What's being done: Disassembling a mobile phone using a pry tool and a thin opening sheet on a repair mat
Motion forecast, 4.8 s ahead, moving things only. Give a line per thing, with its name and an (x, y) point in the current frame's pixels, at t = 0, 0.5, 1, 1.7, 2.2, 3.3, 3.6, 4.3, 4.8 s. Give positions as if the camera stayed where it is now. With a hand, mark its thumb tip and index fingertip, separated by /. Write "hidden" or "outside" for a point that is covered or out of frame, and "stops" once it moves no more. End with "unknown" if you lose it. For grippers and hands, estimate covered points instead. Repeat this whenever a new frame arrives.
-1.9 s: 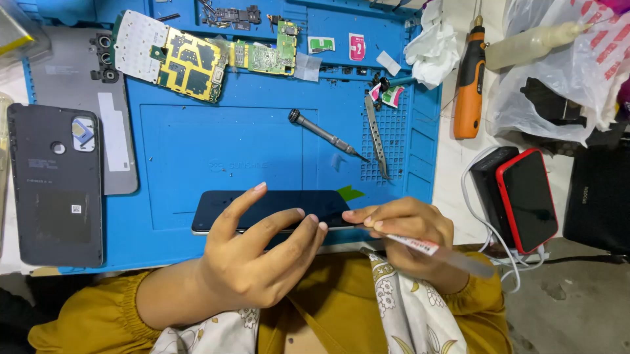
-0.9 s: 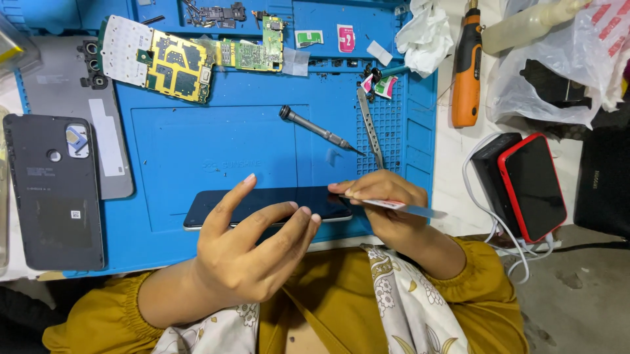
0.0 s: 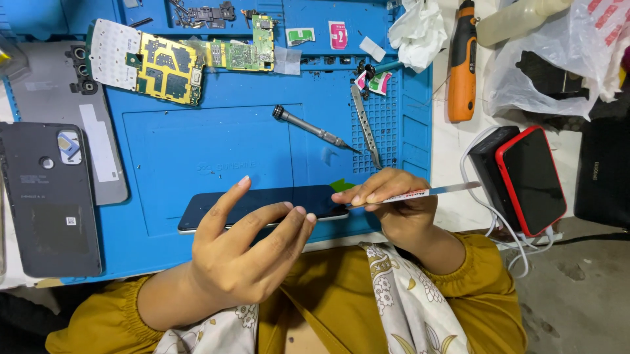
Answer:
smartphone with black screen and silver frame: (264, 206) (263, 206) (262, 205) (254, 211) (247, 210) (260, 202) (257, 214) (269, 209) (269, 209)
flat metal pry tool with red and white label: (413, 195) (419, 199) (401, 190) (385, 199) (342, 228) (366, 282) (401, 250) (355, 241) (353, 241)
left hand: (308, 221)/(306, 222) (308, 221)/(305, 221) (309, 216)/(304, 218) (268, 217)/(281, 223) (262, 222)/(278, 225) (266, 223)/(283, 225) (269, 221)/(282, 231) (285, 210)/(288, 220) (284, 205)/(277, 232)
right hand: (388, 200)/(370, 203) (387, 206)/(375, 207) (357, 193)/(355, 191) (333, 220)/(334, 212) (313, 234)/(320, 230) (331, 246)/(334, 247) (380, 216)/(363, 226) (311, 229)/(306, 211) (311, 227)/(309, 215)

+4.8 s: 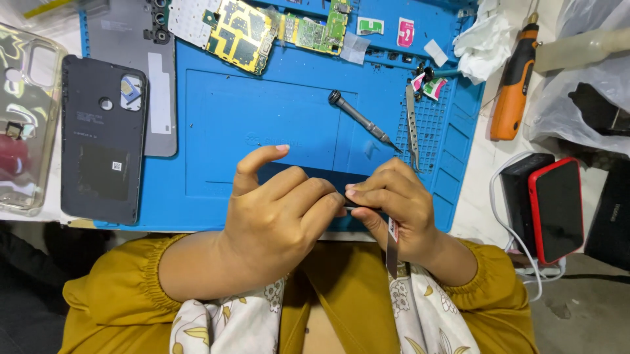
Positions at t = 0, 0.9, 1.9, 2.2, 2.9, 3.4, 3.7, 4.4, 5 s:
smartphone with black screen and silver frame: (318, 187) (309, 192) (305, 191) (296, 192) (294, 193) (298, 192) stops
flat metal pry tool with red and white label: (393, 232) (371, 247) (343, 254) (344, 252) (332, 258) (344, 261) (338, 258) (336, 241) (339, 253)
left hand: (340, 184)/(325, 209) (319, 220)/(305, 206) (314, 222)/(301, 208) (297, 225)/(288, 209) (296, 219)/(286, 215) (292, 219)/(287, 211) (287, 200)/(290, 202) (287, 197)/(291, 201) (300, 219)/(291, 201)
right hand: (354, 212)/(351, 200) (345, 219)/(341, 205) (323, 220)/(321, 210) (318, 229)/(319, 207) (320, 218)/(312, 217) (330, 220)/(328, 221) (337, 224)/(329, 215) (343, 209)/(336, 220) (316, 223)/(323, 207)

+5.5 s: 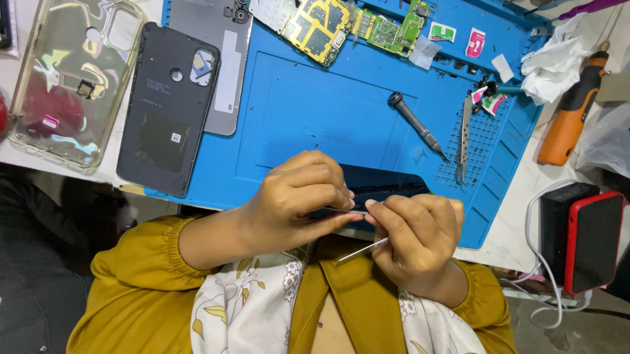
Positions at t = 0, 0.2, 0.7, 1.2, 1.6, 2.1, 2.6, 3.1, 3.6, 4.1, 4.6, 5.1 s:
smartphone with black screen and silver frame: (358, 189) (359, 189) (374, 191) (385, 190) (393, 190) (390, 198) (429, 272) (384, 265) (384, 266) (389, 265) (396, 265) (403, 264)
flat metal pry tool with red and white label: (378, 243) (398, 242) (466, 252) (463, 253) (454, 253) (461, 265) outside outside outside outside outside outside
left hand: (363, 218)/(345, 208) (364, 217)/(347, 206) (369, 219)/(355, 206) (408, 206)/(411, 210) (429, 206)/(415, 210) (413, 198)/(417, 209) (410, 271)/(432, 249) (423, 280)/(424, 284) (418, 271)/(421, 286) (424, 279)/(425, 275) (427, 268)/(432, 282) (439, 280)/(434, 272)
right hand: (374, 210)/(371, 204) (372, 234)/(382, 200) (432, 217)/(435, 211) (447, 217)/(446, 204) (443, 220)/(431, 211) (434, 226)/(434, 216) outside/(504, 335) outside outside outside outside (474, 340)/(477, 343)

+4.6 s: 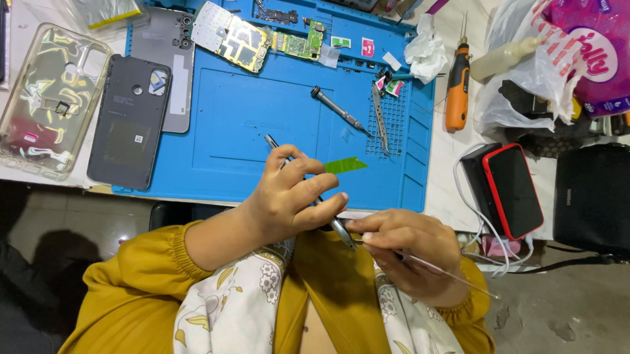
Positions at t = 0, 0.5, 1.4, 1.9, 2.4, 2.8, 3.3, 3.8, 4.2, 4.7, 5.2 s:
smartphone with black screen and silver frame: (313, 195) (317, 192) (320, 194) (315, 190) (317, 192) (326, 193) (325, 184) (333, 173) (331, 162) (325, 158) (308, 152)
flat metal pry tool with red and white label: (427, 265) (435, 245) (420, 213) (412, 211) (423, 224) (403, 272) (432, 225) (447, 215) (432, 205) (418, 222) (380, 223)
left hand: (339, 195)/(341, 200) (348, 200)/(342, 193) (341, 197)/(330, 179) (345, 196)/(330, 163) (339, 192)/(325, 173) (343, 188)/(335, 171) (346, 193)/(329, 151) (343, 185)/(334, 134) (344, 182)/(329, 123) (350, 211)/(319, 121) (332, 206)/(302, 120)
right hand: (374, 245)/(367, 243) (376, 233)/(377, 233) (367, 225)/(366, 219) (361, 220)/(362, 220) (359, 226)/(367, 227) (374, 243)/(371, 243) (375, 215)/(376, 213) (383, 199)/(384, 197) (383, 188)/(386, 188) (374, 195)/(377, 196) (341, 194)/(342, 195)

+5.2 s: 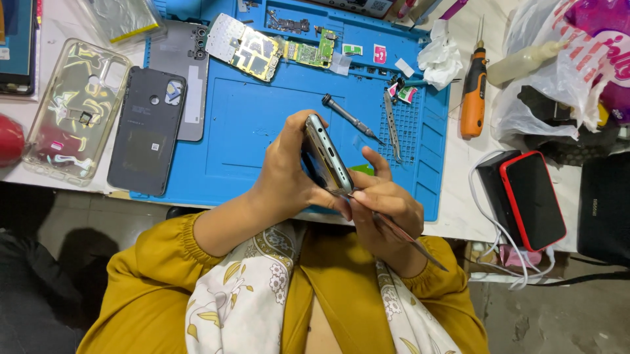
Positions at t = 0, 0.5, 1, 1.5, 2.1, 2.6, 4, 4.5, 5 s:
smartphone with black screen and silver frame: (325, 157) (291, 133) (279, 131) (268, 128) (272, 130) (271, 127) (260, 134) (314, 160) (322, 186)
flat metal pry tool with red and white label: (398, 231) (370, 213) (355, 222) (361, 204) (363, 198) (348, 216) (355, 200) (392, 247) (418, 263)
left hand: (349, 212)/(319, 125) (331, 191)/(290, 105) (326, 174)/(281, 108) (308, 147)/(265, 92) (311, 150)/(266, 103) (316, 152)/(271, 102) (276, 121)/(247, 98) (300, 171)/(305, 123) (354, 194)/(338, 149)
right hand: (358, 201)/(359, 201) (331, 194)/(328, 193) (323, 195)/(319, 198) (321, 188)/(322, 190) (322, 188)/(320, 185) (319, 192)/(316, 194) (318, 188)/(317, 184) (343, 205)/(355, 191) (362, 227)/(368, 214)

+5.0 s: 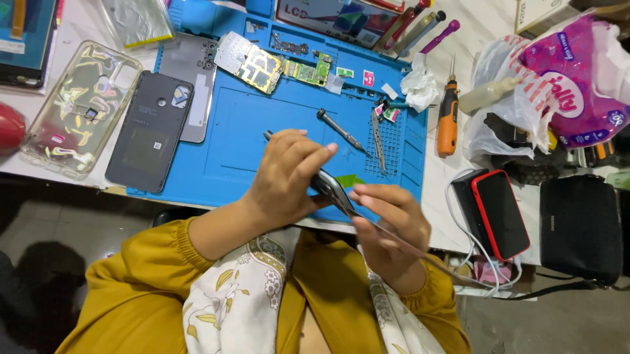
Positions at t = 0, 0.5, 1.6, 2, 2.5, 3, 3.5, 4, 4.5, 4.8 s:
smartphone with black screen and silver frame: (320, 180) (327, 180) (331, 187) (332, 188) (332, 185) (335, 182) (337, 181) (340, 178) (343, 183) (348, 187)
flat metal pry tool with red and white label: (406, 246) (427, 231) (407, 231) (407, 231) (409, 229) (410, 235) (418, 227) (430, 220) (437, 227) (450, 241)
left hand: (347, 190)/(337, 145) (340, 198)/(334, 132) (353, 233)/(334, 124) (358, 233)/(337, 130) (362, 234)/(338, 135) (363, 220)/(339, 132) (363, 223)/(340, 136) (361, 210)/(343, 130) (365, 205)/(345, 137) (363, 208)/(350, 143)
right hand: (356, 215)/(362, 204) (375, 222)/(385, 216) (358, 205)/(370, 205) (362, 204)/(371, 205) (366, 202)/(372, 203) (366, 206)/(376, 210) (371, 205)/(383, 208) (381, 197)/(390, 200) (387, 199)/(394, 202) (397, 204)/(401, 209)

